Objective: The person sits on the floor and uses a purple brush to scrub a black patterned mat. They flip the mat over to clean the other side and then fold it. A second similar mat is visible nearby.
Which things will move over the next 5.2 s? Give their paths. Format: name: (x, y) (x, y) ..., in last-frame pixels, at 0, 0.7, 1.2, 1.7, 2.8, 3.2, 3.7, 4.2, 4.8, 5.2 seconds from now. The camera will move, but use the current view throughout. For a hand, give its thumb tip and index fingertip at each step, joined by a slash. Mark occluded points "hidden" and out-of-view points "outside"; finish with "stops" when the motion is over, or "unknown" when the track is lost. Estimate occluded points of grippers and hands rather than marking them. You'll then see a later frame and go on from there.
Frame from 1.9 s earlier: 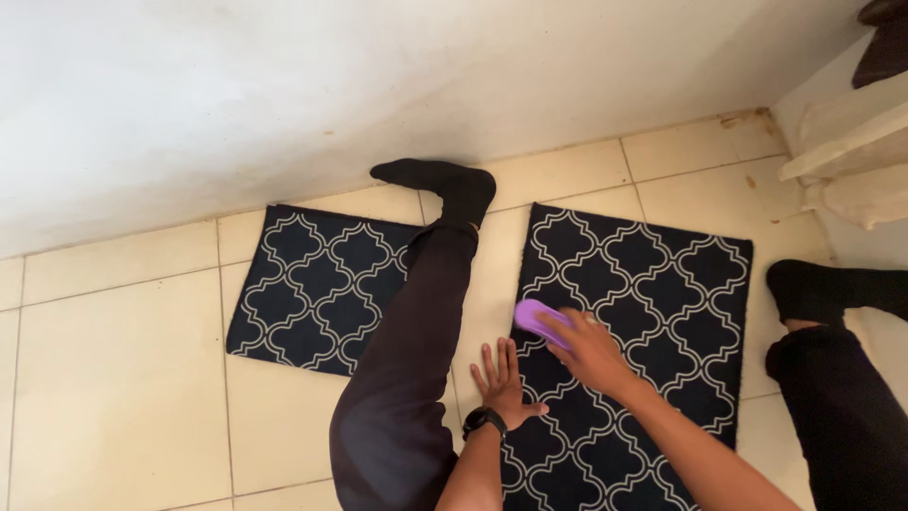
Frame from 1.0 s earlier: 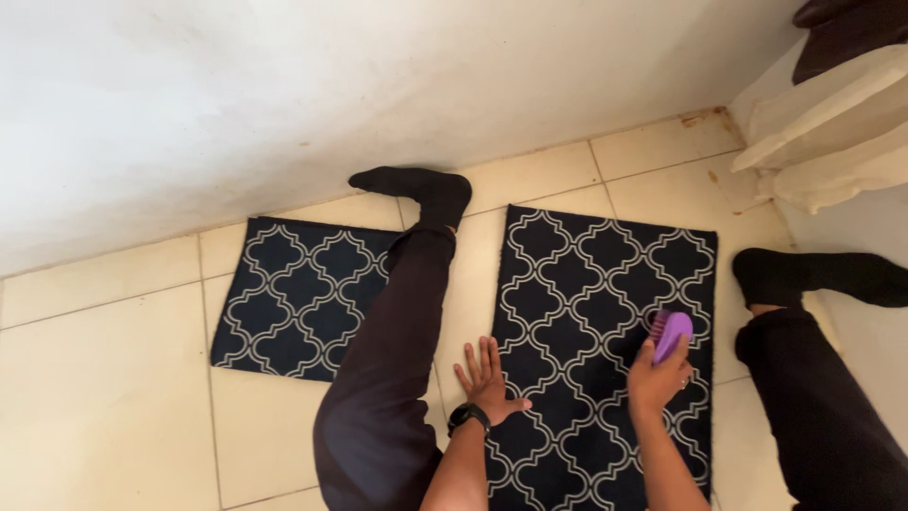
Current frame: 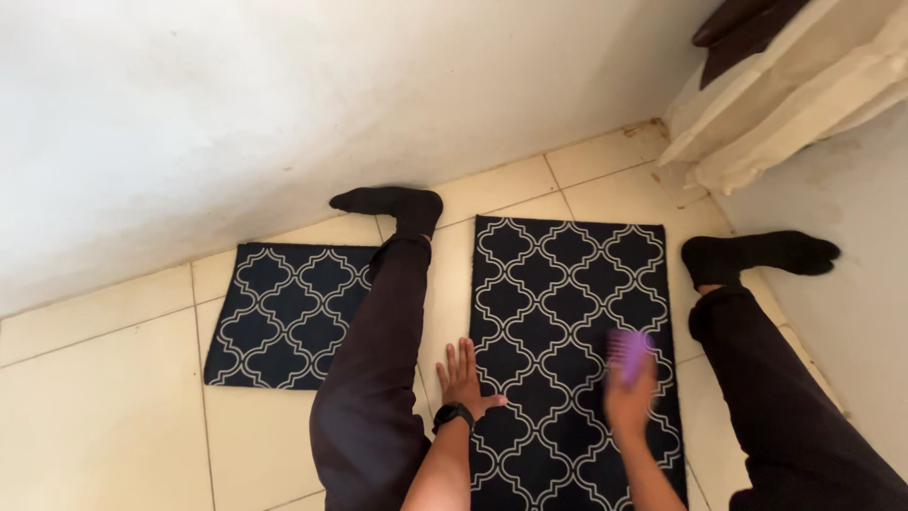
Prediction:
purple scrub brush: (630, 355) (642, 365) (548, 391) (551, 389) (659, 370) (505, 459) (484, 437) (508, 419) (574, 403) (648, 351)
left hand: (506, 401)/(465, 340) (505, 400)/(465, 346) (472, 352)/(454, 328) (473, 364)/(461, 356) (461, 364)/(461, 339) (464, 360)/(461, 352) (469, 364)/(464, 359) (467, 366)/(461, 361) (472, 360)/(457, 353) (512, 398)/(463, 344)
right hand: (614, 363)/(639, 347) (624, 370)/(653, 357) (551, 408)/(556, 378) (554, 408)/(560, 373) (646, 379)/(679, 366) (527, 470)/(503, 426) (497, 460)/(495, 411) (518, 437)/(520, 398) (565, 414)/(590, 389) (627, 356)/(673, 350)

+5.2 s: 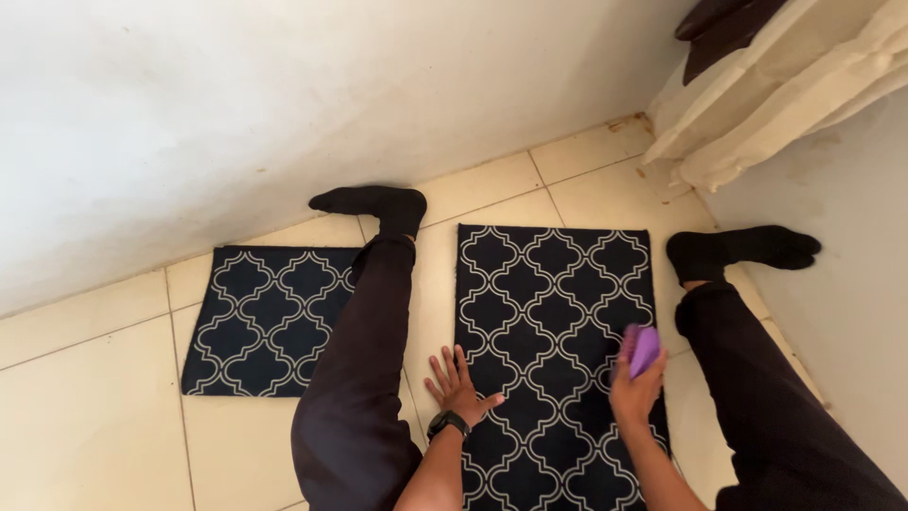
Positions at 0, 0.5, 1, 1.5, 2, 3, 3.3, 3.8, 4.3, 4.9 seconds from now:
purple scrub brush: (641, 351) (593, 325) (528, 324) (517, 314) (494, 305) (624, 247) (510, 283) (622, 309) (583, 293) (543, 300)
right hand: (620, 356)/(666, 349) (583, 340)/(587, 337) (532, 343)/(544, 309) (518, 336)/(534, 299) (500, 328)/(503, 294) (601, 254)/(641, 249) (513, 305)/(509, 298) (604, 317)/(633, 307) (565, 308)/(588, 285) (529, 317)/(545, 301)

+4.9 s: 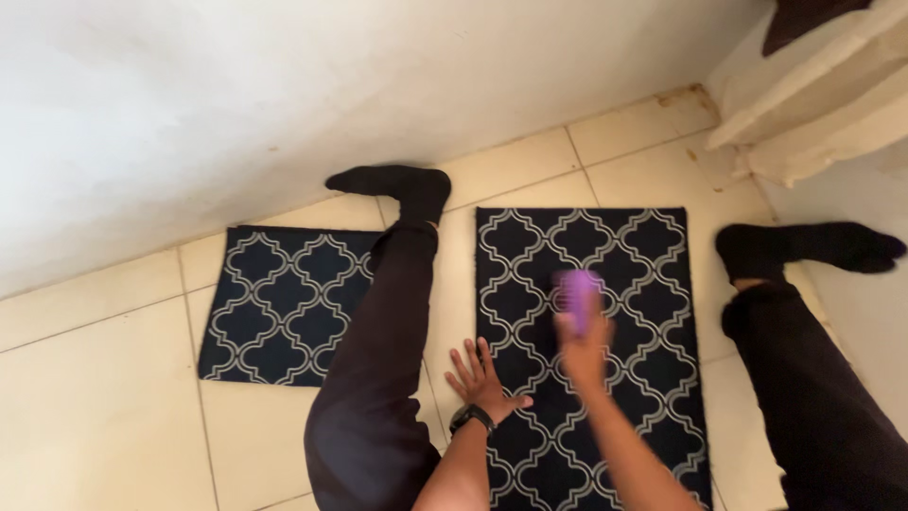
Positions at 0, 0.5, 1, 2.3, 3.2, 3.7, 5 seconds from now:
purple scrub brush: (577, 299) (495, 360) (663, 362) (562, 374) (649, 388) (682, 388) (660, 396)
large black patterned mat: (589, 362) (591, 365) (569, 351) (584, 343) (586, 344) (581, 335) (593, 311)
left hand: (532, 404)/(479, 341) (525, 388)/(492, 335) (509, 360)/(464, 322) (520, 431)/(476, 358) (525, 430)/(479, 355) (525, 412)/(465, 351) (523, 422)/(462, 357)
right hand: (560, 317)/(579, 299) (498, 383)/(507, 350) (646, 370)/(684, 357) (558, 395)/(576, 360) (626, 400)/(658, 378) (652, 395)/(685, 385) (641, 411)/(672, 404)

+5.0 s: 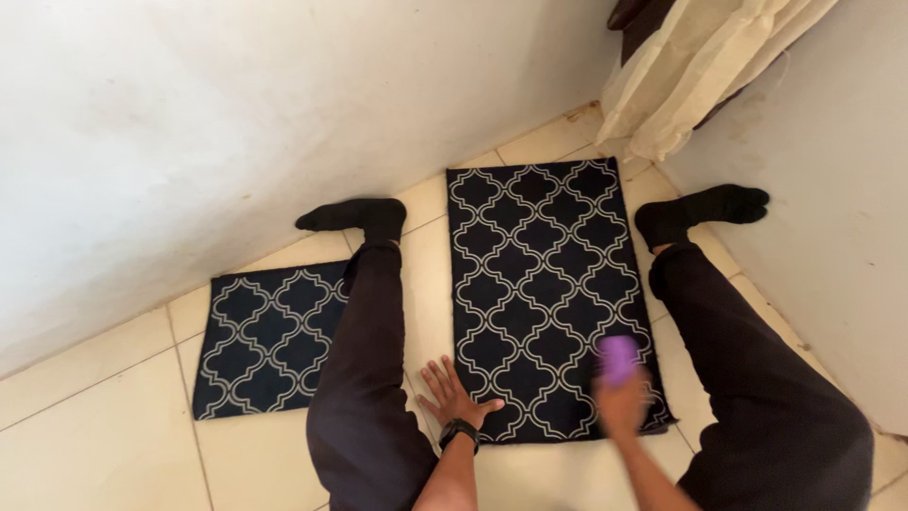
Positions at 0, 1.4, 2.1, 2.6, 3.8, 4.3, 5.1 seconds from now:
purple scrub brush: (617, 361) (493, 422) (574, 351) (524, 402) (525, 390) (498, 429) (562, 388)
left hand: (505, 407)/(442, 358) (463, 369)/(458, 370) (461, 366)/(457, 376) (454, 366)/(453, 369) (456, 359)/(454, 364) (448, 361)/(449, 364) (459, 372)/(448, 358)
right hand: (604, 377)/(629, 365) (514, 440)/(503, 400) (569, 372)/(581, 353) (534, 418)/(529, 388) (532, 413)/(534, 381) (513, 454)/(511, 415) (559, 406)/(585, 392)

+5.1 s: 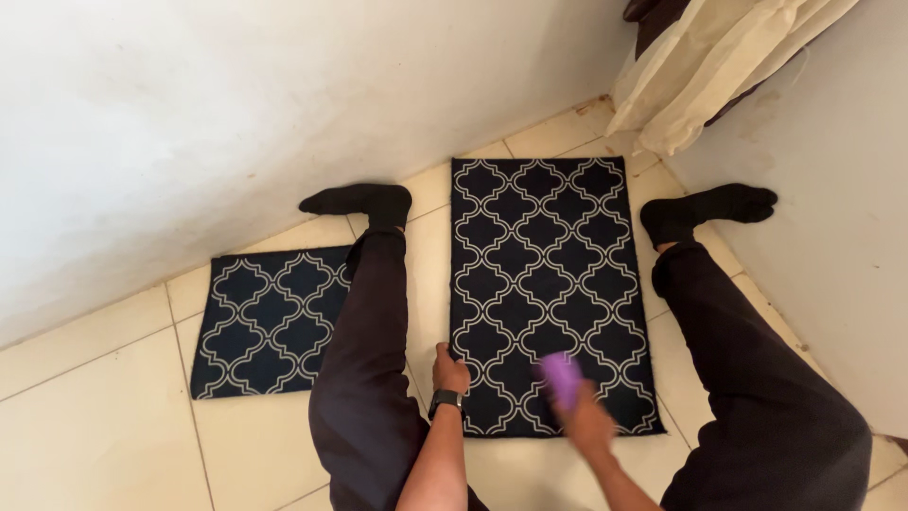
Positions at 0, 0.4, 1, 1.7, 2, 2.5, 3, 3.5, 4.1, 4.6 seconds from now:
purple scrub brush: (560, 380) (571, 367) (572, 420) (592, 371) (512, 415) (564, 385) (616, 358) (615, 359) (614, 362) (546, 375)
large black patterned mat: (546, 291) (545, 301) (554, 334) (547, 341) (549, 341) (554, 342) (549, 345) (557, 340) (549, 342) (549, 340)
left hand: (458, 363)/(447, 348) (462, 350)/(444, 336) (465, 350)/(454, 347) (449, 332)/(455, 338) (458, 343)/(452, 335) (455, 341)/(455, 343) (455, 341)/(451, 336) (447, 349)/(451, 347) stops
right hand: (558, 399)/(583, 385) (563, 376)/(580, 373) (565, 433)/(577, 421) (578, 380)/(582, 376) (517, 438)/(532, 407) (553, 405)/(573, 395) (588, 371)/(603, 373) (597, 374)/(625, 374) (596, 371)/(622, 378) (541, 394)/(566, 386)

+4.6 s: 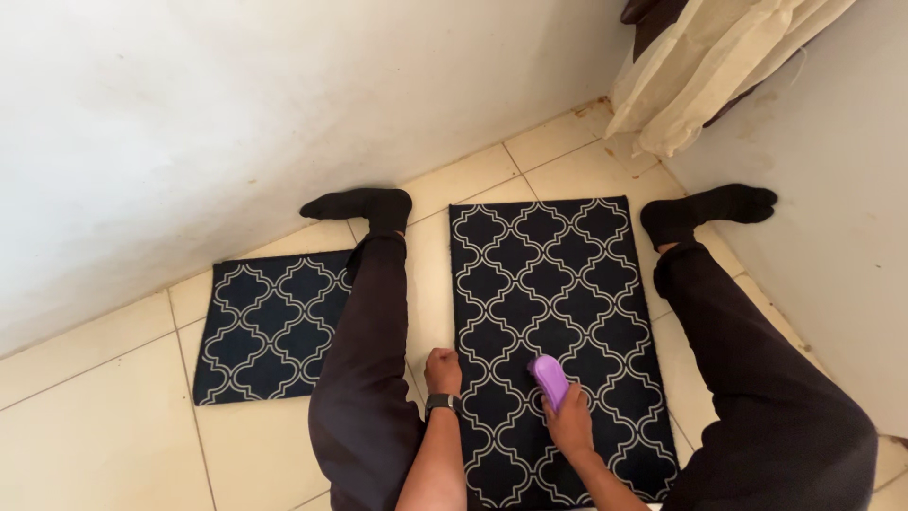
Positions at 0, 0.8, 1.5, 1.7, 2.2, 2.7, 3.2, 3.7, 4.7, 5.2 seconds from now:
purple scrub brush: (549, 380) (625, 351) (625, 363) (499, 427) (570, 383) (616, 369) (527, 412) (500, 407) (631, 340) (536, 359)
left hand: (452, 351)/(450, 352) (464, 344)/(456, 334) (465, 346)/(457, 340) (463, 346)/(456, 342) (462, 366)/(453, 327) (461, 353)/(447, 330) (462, 354)/(452, 341) (461, 360)/(456, 341) (457, 348)/(455, 343) (453, 348)/(448, 344)
right hand: (544, 399)/(569, 391) (603, 357)/(633, 369) (605, 375)/(637, 385) (510, 457)/(512, 423) (558, 402)/(591, 383) (601, 374)/(613, 377) (535, 430)/(537, 393) (503, 427)/(509, 388) (619, 340)/(641, 340) (535, 373)/(554, 351)

